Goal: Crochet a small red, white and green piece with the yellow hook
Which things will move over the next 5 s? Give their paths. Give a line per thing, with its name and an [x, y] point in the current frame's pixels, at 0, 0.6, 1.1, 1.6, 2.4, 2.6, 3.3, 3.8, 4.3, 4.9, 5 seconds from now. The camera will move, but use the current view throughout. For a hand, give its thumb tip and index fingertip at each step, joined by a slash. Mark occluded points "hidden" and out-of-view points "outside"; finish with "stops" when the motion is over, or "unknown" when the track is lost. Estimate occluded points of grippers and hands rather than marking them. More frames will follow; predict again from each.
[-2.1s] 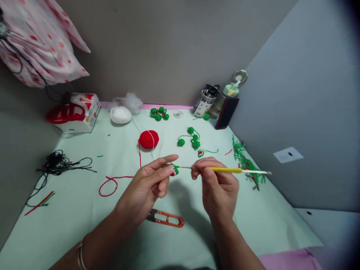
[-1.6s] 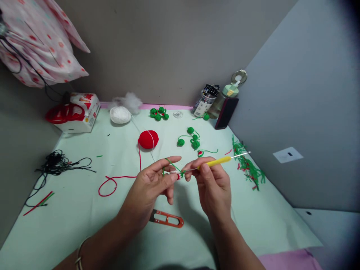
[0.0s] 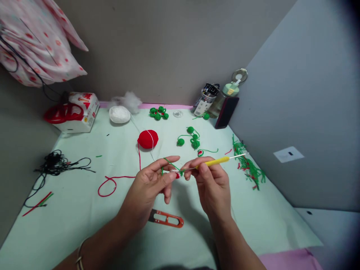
yellow crochet hook: [214, 162] [225, 179] [213, 187] [213, 162] [213, 175] [193, 204] [214, 162] [224, 172] [219, 176] [216, 164] [218, 179]
right hand: [201, 163]/[191, 166] [196, 174]/[187, 170] [192, 174]/[182, 171] [201, 163]/[191, 166] [192, 170]/[185, 170] [182, 179]/[173, 173] [201, 163]/[192, 167] [199, 170]/[190, 170] [196, 170]/[186, 167] [200, 166]/[190, 168] [192, 174]/[182, 172]

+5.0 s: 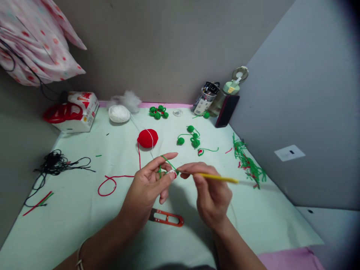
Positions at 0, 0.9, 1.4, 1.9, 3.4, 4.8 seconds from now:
yellow crochet hook: [218, 178] [218, 175] [214, 162] [223, 177] hidden [189, 210]
right hand: [192, 174]/[182, 171] [193, 169]/[187, 167] [200, 163]/[191, 165] [195, 172]/[187, 169] unknown

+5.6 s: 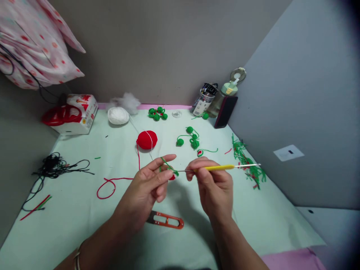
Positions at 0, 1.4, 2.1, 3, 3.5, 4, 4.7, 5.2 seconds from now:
yellow crochet hook: [218, 168] [224, 178] [214, 170] [208, 216] [209, 214] [190, 218] [198, 204] [210, 172]
left hand: [177, 168]/[176, 157] [178, 170]/[176, 156] [180, 172]/[177, 157] [178, 174]/[173, 154] [176, 170]/[171, 153] [181, 175]/[176, 155] [179, 172]/[178, 157] [177, 169]/[176, 157]
right hand: [197, 168]/[190, 168] [198, 174]/[189, 171] [194, 169]/[187, 170] [184, 189]/[175, 185] [186, 186]/[176, 183] [179, 186]/[168, 182] [185, 180]/[177, 173] [189, 170]/[182, 169]

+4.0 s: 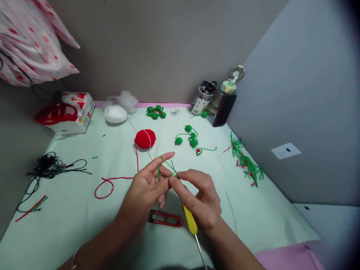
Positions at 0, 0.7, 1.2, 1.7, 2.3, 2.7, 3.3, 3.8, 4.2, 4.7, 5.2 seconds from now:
yellow crochet hook: [189, 217] [196, 203] [209, 170] [209, 170] [219, 174] [192, 219] [215, 165] [205, 194] [208, 169] [209, 160] [218, 178]
left hand: [180, 174]/[175, 154] [177, 171]/[176, 156] [176, 168]/[175, 156] [180, 177]/[169, 148] [175, 169]/[169, 150] [178, 174]/[170, 151] [176, 170]/[174, 153] [177, 171]/[178, 157] [180, 175]/[179, 158] [177, 172]/[176, 157] [173, 171]/[173, 157]
right hand: [178, 185]/[167, 182] [184, 179]/[176, 172] [187, 169]/[180, 168] [188, 169]/[184, 169] [196, 171]/[187, 173] [180, 184]/[168, 182] [197, 166]/[189, 169] [185, 177]/[177, 171] [186, 168]/[181, 167] [198, 162]/[189, 165] [192, 174]/[184, 172]

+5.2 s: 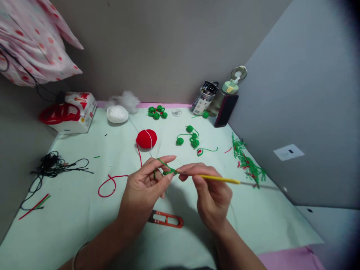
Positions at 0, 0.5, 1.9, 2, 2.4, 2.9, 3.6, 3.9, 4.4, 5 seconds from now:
yellow crochet hook: [219, 178] [199, 218] [218, 170] [212, 162] [212, 174] [219, 183] [191, 206] [214, 166] [224, 178] [209, 177]
small red, white and green crochet piece: [170, 173] [176, 175] [175, 180] [174, 183] [172, 175] [173, 176] [168, 177] [170, 173] [170, 175] [175, 175]
left hand: [174, 171]/[175, 157] [179, 170]/[179, 156] [180, 176]/[177, 152] [180, 178]/[181, 156] [180, 172]/[177, 156] [180, 171]/[177, 155] [181, 174]/[170, 151] [177, 169]/[173, 151] [178, 170]/[176, 156] [179, 172]/[176, 155]
right hand: [193, 175]/[185, 173] [181, 184]/[173, 179] [198, 170]/[190, 171] [201, 162]/[194, 167] [189, 170]/[181, 170] [192, 176]/[184, 171] [182, 180]/[172, 174] [196, 166]/[189, 166] [193, 173]/[185, 170] [187, 172]/[179, 171]

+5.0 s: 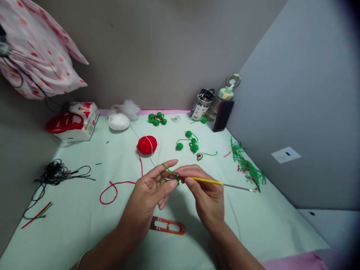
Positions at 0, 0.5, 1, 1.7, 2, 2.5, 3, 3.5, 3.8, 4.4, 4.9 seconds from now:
yellow crochet hook: [208, 181] [209, 187] [222, 177] [219, 179] [221, 184] [218, 205] [218, 196] [219, 178] [223, 180] stops
small red, white and green crochet piece: [175, 180] [173, 182] [170, 181] [172, 185] [171, 186] stops
left hand: [179, 176]/[176, 160] [178, 175]/[172, 157] [176, 171]/[172, 163] [177, 172]/[173, 173] [175, 173]/[172, 174] [175, 174]/[172, 175] [181, 176]/[179, 165] [178, 174]/[178, 170] [178, 173]/[175, 171] [178, 174]/[174, 174] [178, 174]/[173, 175]
right hand: [187, 176]/[179, 176] [188, 179]/[179, 177] [200, 173]/[194, 174] [196, 175]/[192, 175] [195, 178]/[189, 178] [191, 188]/[182, 183] [190, 182]/[185, 177] [197, 171]/[191, 170] [201, 175]/[195, 174] [197, 176]/[191, 175] [197, 176]/[191, 174]

